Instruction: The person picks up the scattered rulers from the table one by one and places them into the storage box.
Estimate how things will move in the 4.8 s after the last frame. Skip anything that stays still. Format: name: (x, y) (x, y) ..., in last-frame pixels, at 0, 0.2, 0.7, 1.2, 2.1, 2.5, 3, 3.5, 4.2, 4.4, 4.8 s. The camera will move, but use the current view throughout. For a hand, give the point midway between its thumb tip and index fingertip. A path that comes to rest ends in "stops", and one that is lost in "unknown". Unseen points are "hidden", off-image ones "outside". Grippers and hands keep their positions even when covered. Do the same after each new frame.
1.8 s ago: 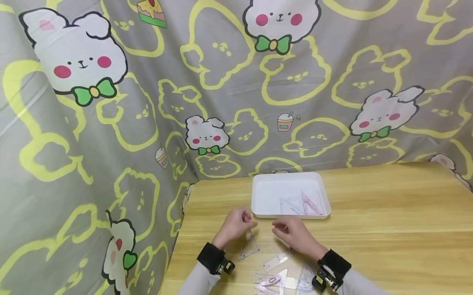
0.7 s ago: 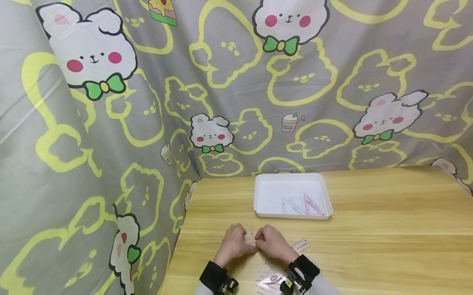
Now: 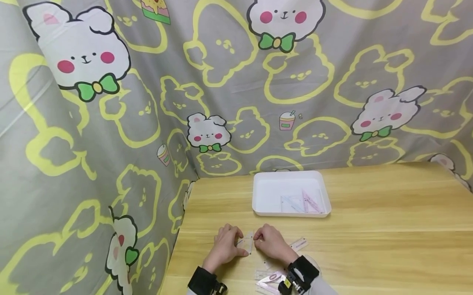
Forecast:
clear triangle ruler: (246, 243) (246, 244) (250, 242) (244, 247) (246, 248) (246, 249) (248, 249) (250, 243) (269, 204) (272, 201) (275, 201)
left hand: (250, 247) (250, 248) (257, 247) (250, 252) (250, 256) (251, 256) (253, 256) (250, 238) (267, 203) (270, 198) (275, 196)
right hand: (261, 244) (261, 244) (260, 244) (256, 246) (254, 254) (254, 254) (256, 254) (258, 239) (276, 191) (278, 188) (280, 188)

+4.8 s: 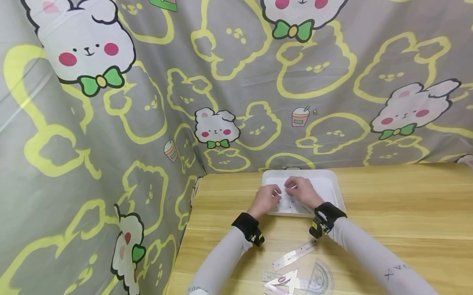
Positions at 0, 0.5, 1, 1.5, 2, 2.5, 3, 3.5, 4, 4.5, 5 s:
pink triangle ruler: (286, 281) (286, 281) (286, 281) (286, 281) (286, 281) (286, 281) (286, 281) (286, 279) (285, 278) (284, 271) (278, 251)
left hand: (285, 196) (284, 199) (286, 200) (288, 201) (287, 200) (291, 208) (290, 247) (293, 289) (292, 291) (287, 274) (280, 236)
right hand: (291, 188) (294, 191) (294, 194) (295, 196) (298, 199) (305, 214) (300, 248) (295, 275) (294, 282) (294, 279) (289, 254)

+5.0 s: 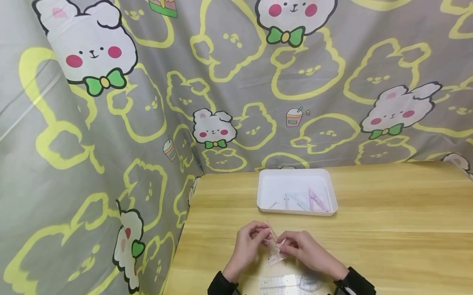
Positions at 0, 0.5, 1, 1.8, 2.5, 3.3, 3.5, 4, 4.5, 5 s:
pink triangle ruler: (273, 245) (270, 210) (273, 198) (276, 193) (277, 196) (278, 197) (276, 198) stops
pink-tinted straight ruler: (280, 256) (280, 256) (280, 256) (280, 256) (280, 256) (280, 256) (280, 256) (280, 256) (280, 256) (291, 251)
left hand: (275, 231) (277, 200) (277, 190) (276, 188) (277, 192) (277, 192) (275, 191) (269, 195) (282, 230) (291, 257)
right hand: (283, 248) (279, 210) (282, 191) (290, 188) (287, 190) (289, 191) (291, 189) (296, 196) (291, 222) (300, 249)

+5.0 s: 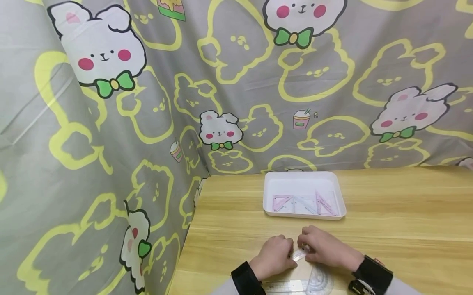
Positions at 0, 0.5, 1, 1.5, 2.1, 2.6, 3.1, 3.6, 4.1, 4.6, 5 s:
pink-tinted straight ruler: (297, 255) (297, 256) (294, 246) (291, 215) (286, 192) (278, 184) (274, 186) (270, 189) (268, 192) stops
left hand: (297, 261) (297, 264) (294, 251) (287, 224) (285, 198) (279, 189) (278, 188) (275, 189) stops
right hand: (307, 254) (308, 258) (305, 244) (307, 213) (294, 193) (285, 184) (280, 187) (279, 188) stops

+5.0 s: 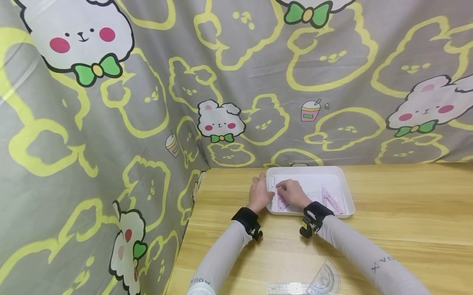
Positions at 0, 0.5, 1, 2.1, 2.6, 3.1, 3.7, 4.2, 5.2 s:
clear straight ruler: (290, 288) (290, 288) (290, 288) (294, 288) (294, 286) (293, 284) (292, 264) (294, 231) (297, 187)
left hand: (275, 185) (275, 185) (272, 185) (298, 290) (298, 294) (296, 289) (290, 264) (288, 229) (290, 187)
right hand: (283, 188) (284, 189) (288, 189) (307, 282) (302, 294) (304, 290) (305, 271) (315, 234) (318, 188)

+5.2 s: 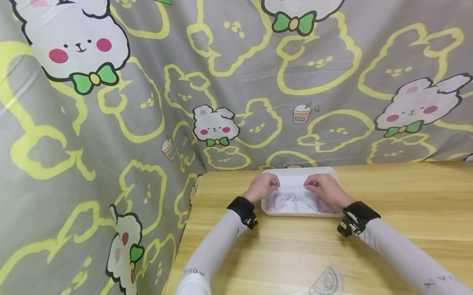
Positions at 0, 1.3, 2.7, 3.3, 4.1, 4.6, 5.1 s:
clear straight ruler: outside outside outside outside outside (287, 290) (289, 247)
left hand: (284, 188) (283, 188) (293, 257) outside outside (284, 285) (283, 242)
right hand: (311, 188) (312, 187) (298, 256) (299, 292) outside outside (306, 249)

